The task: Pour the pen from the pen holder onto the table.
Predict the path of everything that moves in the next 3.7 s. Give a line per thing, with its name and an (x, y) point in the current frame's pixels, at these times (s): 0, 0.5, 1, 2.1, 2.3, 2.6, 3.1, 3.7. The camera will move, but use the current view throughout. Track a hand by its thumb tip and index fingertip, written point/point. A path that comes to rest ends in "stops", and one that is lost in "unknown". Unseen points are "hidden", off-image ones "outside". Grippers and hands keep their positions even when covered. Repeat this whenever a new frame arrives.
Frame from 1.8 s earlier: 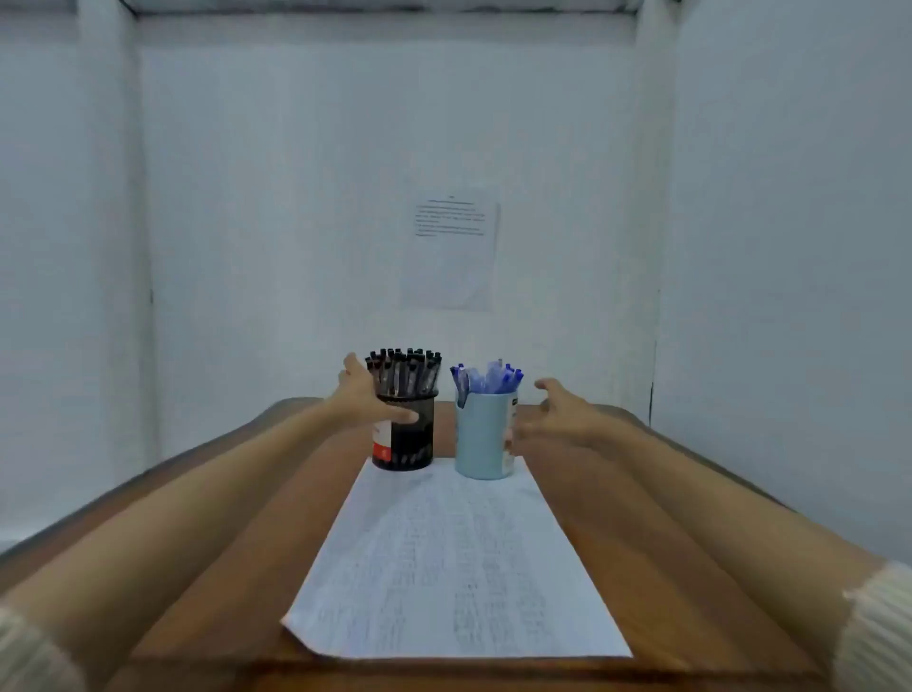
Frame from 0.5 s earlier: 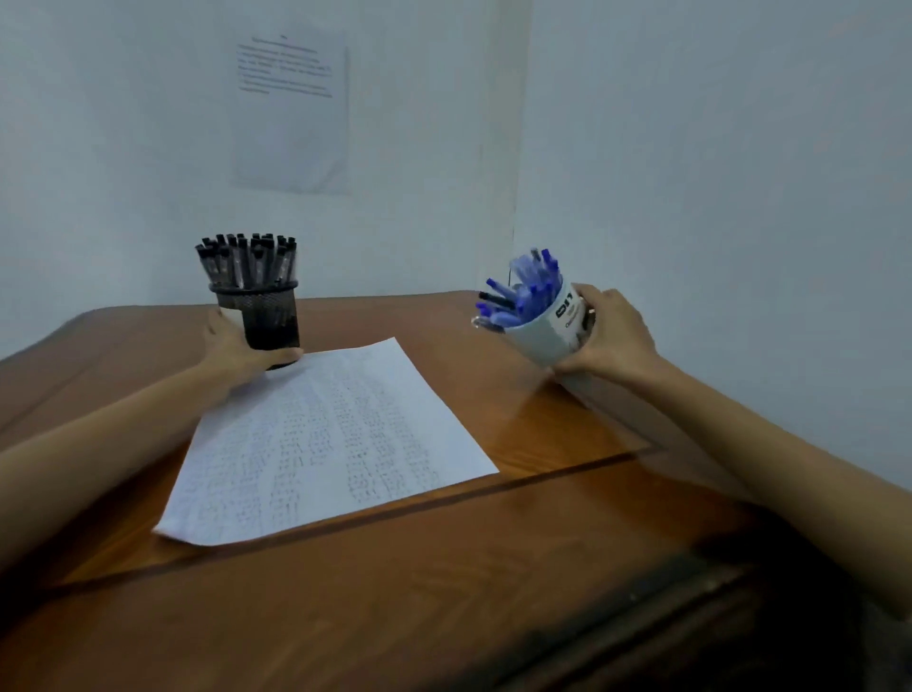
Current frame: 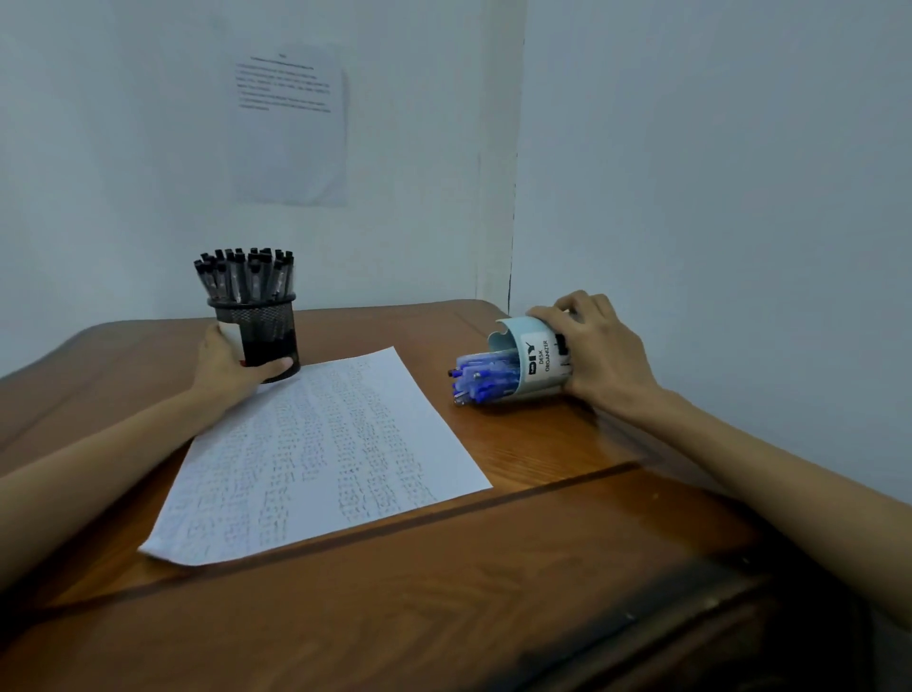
light blue pen holder: (534, 358) (529, 350) (554, 333) (391, 321) stops
black mesh pen holder: (258, 338) (258, 338) (258, 338) (258, 338) (258, 338) (258, 342) (96, 352) outside
bunch of blue pens: (483, 378) (473, 389) (474, 395) (503, 391) stops
bunch of black pens: (247, 274) (247, 274) (247, 274) (247, 274) (247, 274) (247, 276) (149, 276) (86, 422)
translucent blue ballpoint pen: hidden hidden (441, 408) (400, 430) stops
translucent blue pen cap: hidden hidden (396, 429) (369, 440) stops
right hand: (549, 368)/(535, 303) (567, 378)/(536, 320) (607, 343)/(562, 300) (370, 346)/(403, 314) (376, 335)/(435, 297) (334, 389)/(339, 363) (347, 384)/(340, 389) (349, 382)/(338, 384)

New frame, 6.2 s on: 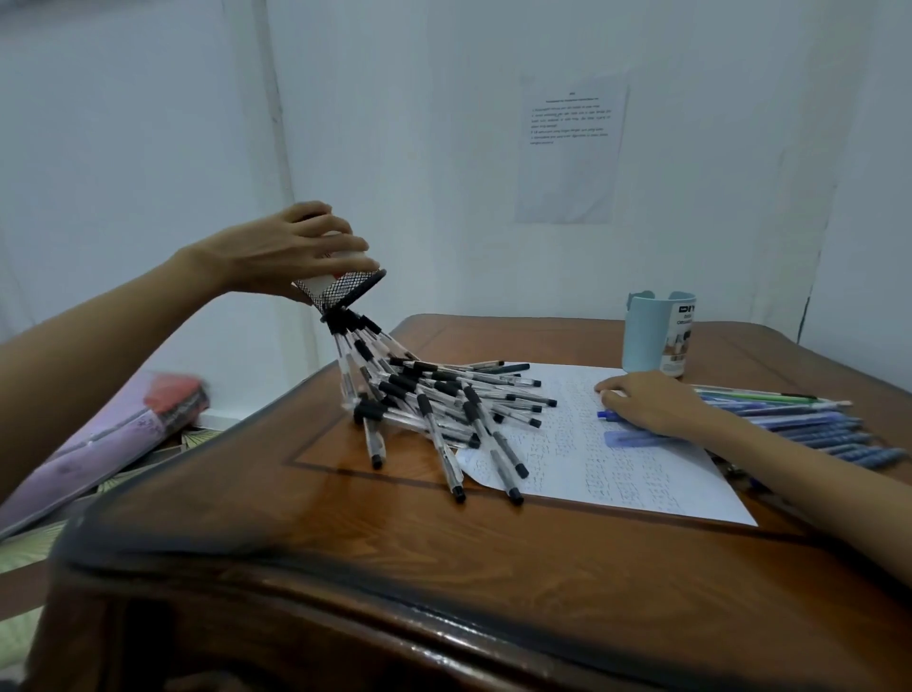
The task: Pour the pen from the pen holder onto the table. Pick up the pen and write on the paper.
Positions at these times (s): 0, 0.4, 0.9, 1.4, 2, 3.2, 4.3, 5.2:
black mesh pen holder: (338, 284) (339, 271) (365, 299) (521, 288) (518, 329) stops
bunch of blue pens: (798, 428) (798, 428) (798, 428) (798, 428) (798, 428) (798, 428) (881, 450) (850, 453)
bunch of black pens: (425, 395) (452, 407) (452, 407) (452, 407) (452, 407) (452, 407) (452, 407) (440, 406)
translucent blue ballpoint pen: (656, 439) (656, 439) (656, 439) (656, 439) (656, 439) (661, 439) (768, 449) hidden
translucent blue pen cap: (626, 439) (626, 439) (626, 439) (626, 439) (626, 439) (645, 436) (748, 446) hidden
left hand: (316, 304)/(370, 259) (320, 291)/(362, 232) (370, 341)/(355, 263) (544, 279)/(496, 259) (541, 320)/(481, 308) (602, 399)/(596, 398) (588, 398)/(591, 389) (428, 338)/(426, 340)
right hand: (607, 383)/(600, 393) (604, 384)/(597, 392) (603, 382)/(595, 390) (602, 385)/(592, 386) (601, 381)/(593, 381) (631, 413)/(628, 404) (696, 402)/(708, 397) (593, 413)/(592, 394)

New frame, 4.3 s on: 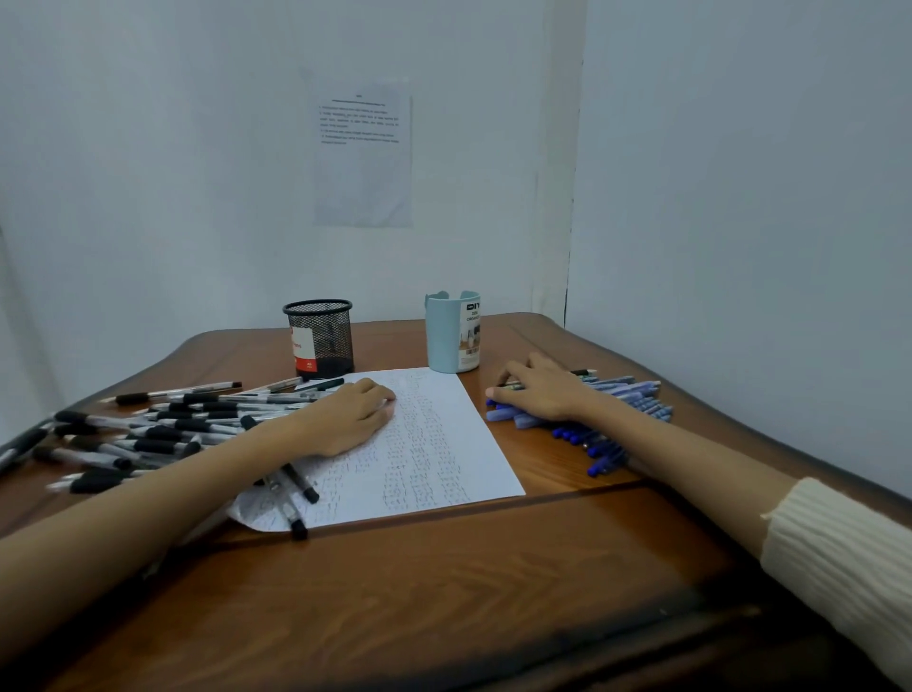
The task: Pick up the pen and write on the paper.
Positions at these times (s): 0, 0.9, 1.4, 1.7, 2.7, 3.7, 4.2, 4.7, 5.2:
bunch of blue pens: (606, 407) (566, 426) stops
bunch of black pens: (178, 428) (230, 438) (227, 439) (237, 438) (243, 451) (232, 470) (152, 473) (136, 462) (136, 462)
handwritten sheet of paper: (392, 448) (392, 448) (392, 448) (392, 448) (392, 448) (392, 448) (392, 448) (389, 458) (427, 459)
left hand: (394, 402)/(399, 392) (209, 362)/(209, 364) (208, 380)/(207, 403) (196, 381)/(198, 393) (270, 352)/(266, 356) (251, 401)/(277, 421) (403, 480)/(367, 516) (373, 393)/(378, 397) (352, 422)/(360, 407)
right hand: (486, 390)/(497, 383) (398, 418)/(399, 398) (401, 413)/(399, 394) (403, 415)/(401, 395) (402, 415)/(401, 397) (402, 416)/(403, 401) (398, 421)/(404, 398) (376, 424)/(399, 392) (425, 451)/(415, 414)

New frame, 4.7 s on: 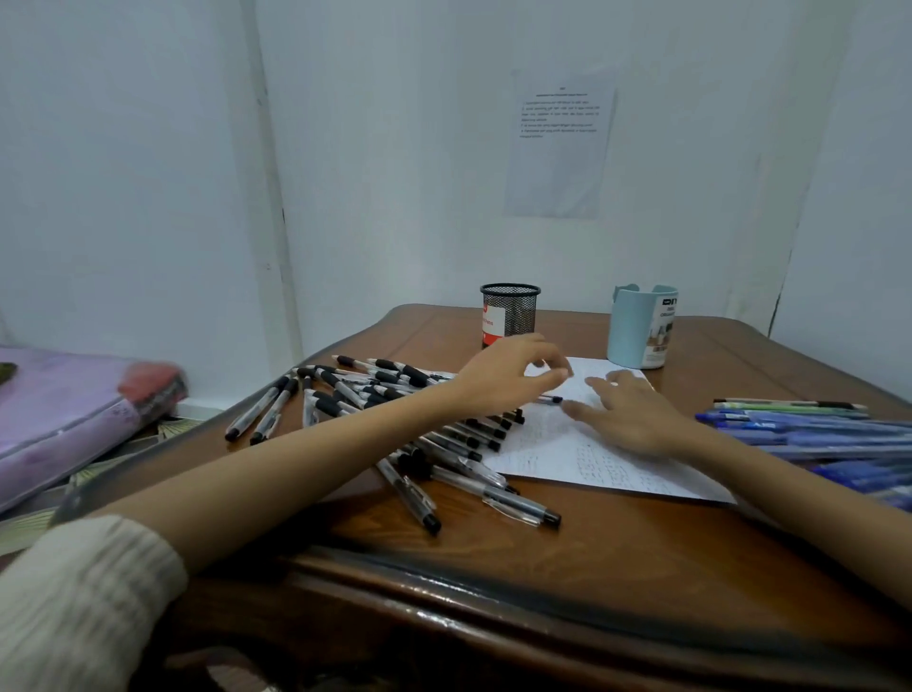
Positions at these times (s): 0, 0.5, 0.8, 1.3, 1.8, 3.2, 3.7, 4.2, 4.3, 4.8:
handwritten sheet of paper: (577, 432) (620, 441) (612, 444) (617, 448) (607, 452) (595, 451) stops
translucent blue ballpoint pen: hidden hidden hidden hidden hidden (757, 456) (786, 448) (717, 368) (699, 385) (744, 421)
translucent blue pen cap: hidden hidden hidden hidden hidden (732, 454) (736, 443) (678, 356) (661, 373) (646, 409)
left hand: (569, 370)/(570, 375) (540, 395)/(543, 384) (542, 395)/(544, 386) (536, 394)/(538, 386) (571, 409)/(571, 392) (544, 401)/(561, 401) (651, 422)/(654, 407) (621, 429)/(628, 412) (620, 423)/(612, 410) (601, 416)/(611, 393)
right hand: (563, 400)/(583, 376) (611, 435)/(598, 399) (570, 419)/(593, 403) (639, 470)/(586, 419) (629, 432)/(605, 408) (638, 441)/(606, 420) (745, 453)/(737, 440) (677, 358)/(667, 343) (658, 375)/(652, 357) (704, 408)/(672, 375)

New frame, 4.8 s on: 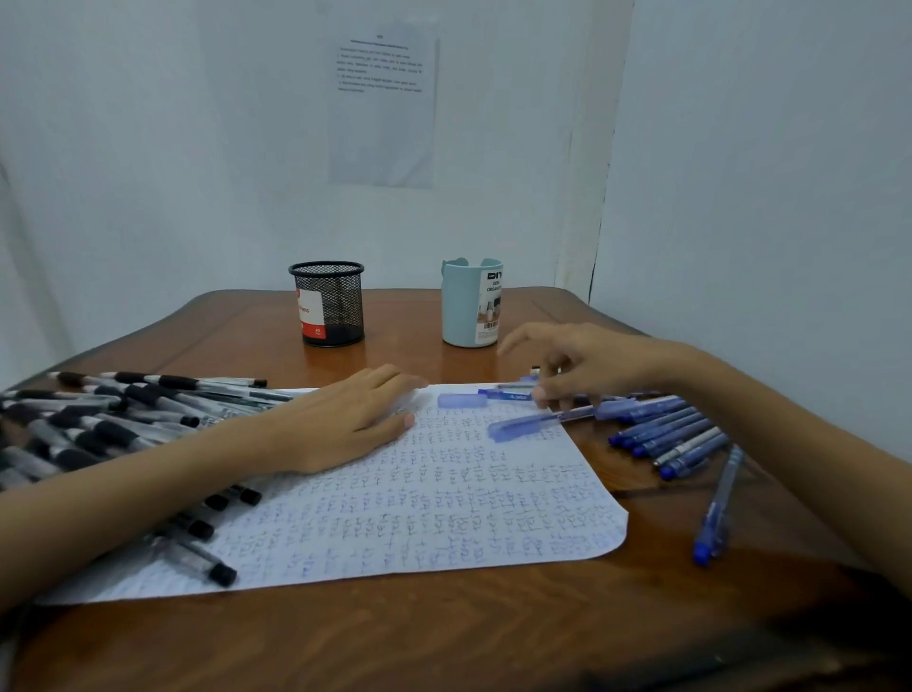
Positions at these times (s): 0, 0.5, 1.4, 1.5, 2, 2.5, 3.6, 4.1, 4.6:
translucent blue ballpoint pen: (559, 398) (559, 335) (548, 373) (554, 375) (561, 378) (554, 378) (555, 374) (558, 372) (577, 363)
translucent blue pen cap: (462, 401) (462, 401) (462, 401) (462, 401) (462, 401) (462, 401) (462, 401) (462, 401) (440, 413)
left hand: (420, 414)/(435, 383) (416, 429)/(448, 390) (419, 428)/(445, 398) (424, 423)/(441, 394) (426, 434)/(444, 389) (422, 435)/(451, 395) (420, 435)/(447, 394) (422, 436)/(442, 392) (442, 422)/(469, 401)
right hand: (523, 389)/(493, 357) (506, 356)/(487, 349) (485, 380)/(488, 411) (480, 398)/(487, 412) (479, 402)/(530, 425) (491, 413)/(526, 427) (497, 409)/(532, 423) (498, 406)/(531, 422) (518, 359)/(509, 385)

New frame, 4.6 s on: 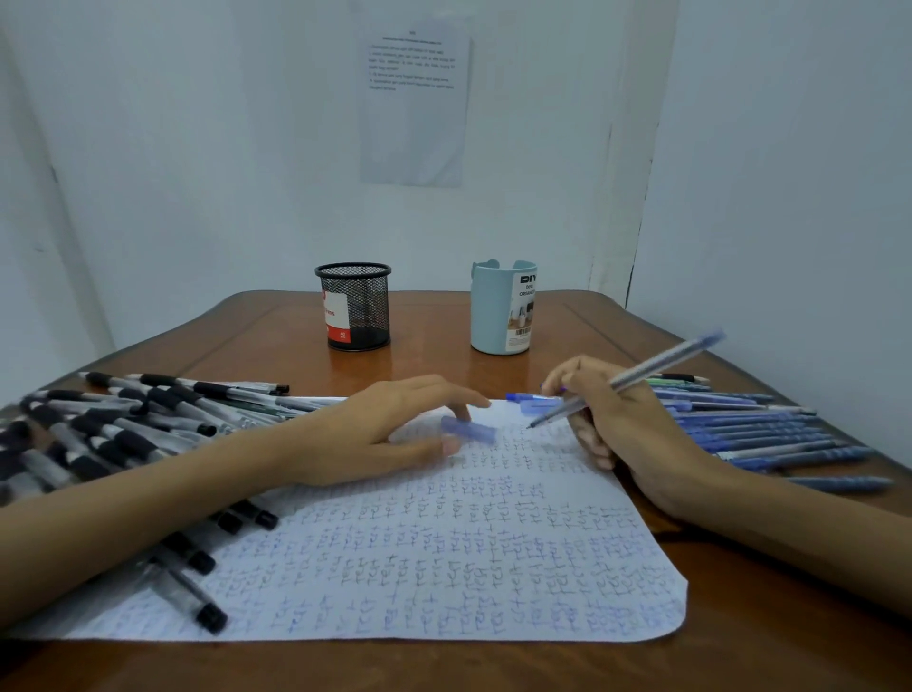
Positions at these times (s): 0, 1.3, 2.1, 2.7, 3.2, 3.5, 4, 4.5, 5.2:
translucent blue ballpoint pen: (626, 380) (538, 405) (542, 367) (451, 357) stops
translucent blue pen cap: (469, 429) (441, 407) (463, 366) (444, 338) stops
translucent blue ballpoint pen: hidden hidden hidden hidden (598, 407) (604, 413) (589, 374) (567, 402) (586, 402)
translucent blue pen cap: (540, 407) (540, 407) (540, 407) (540, 407) (540, 407) (555, 408) (542, 359) (533, 391) (551, 396)
left hand: (471, 439)/(500, 416) (448, 420)/(466, 397) (461, 432)/(472, 374) (454, 425)/(478, 395) (450, 425)/(474, 397) (452, 427)/(478, 396) (450, 427)/(488, 391) stops
right hand: (556, 371)/(545, 399) (520, 388)/(485, 395) (517, 364)/(520, 356) (445, 353)/(450, 358) (502, 375)/(506, 373) (558, 420)/(558, 404) (534, 374)/(517, 348) (513, 383)/(500, 354) (540, 401)/(529, 368)

